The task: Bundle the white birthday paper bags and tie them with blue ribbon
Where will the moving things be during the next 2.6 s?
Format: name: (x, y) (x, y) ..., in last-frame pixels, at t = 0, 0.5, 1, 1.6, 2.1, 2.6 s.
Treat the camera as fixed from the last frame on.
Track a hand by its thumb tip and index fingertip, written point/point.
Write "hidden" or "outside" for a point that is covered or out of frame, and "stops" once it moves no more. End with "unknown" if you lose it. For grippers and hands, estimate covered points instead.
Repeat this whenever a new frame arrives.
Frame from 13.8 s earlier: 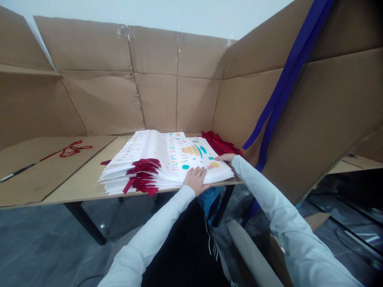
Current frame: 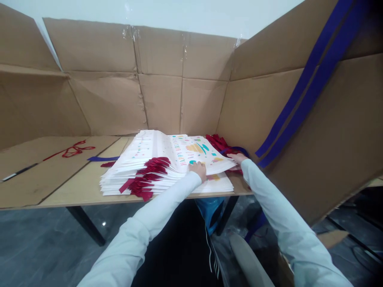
left hand: (206, 176)/(203, 167) (204, 174)/(204, 176) (204, 188)/(199, 182) (196, 145)/(190, 143) unknown
right hand: (225, 154)/(227, 155) (225, 159)/(223, 162) (221, 170)/(218, 166) (222, 175)/(220, 167) (228, 176)/(228, 173) (227, 165)/(224, 168)

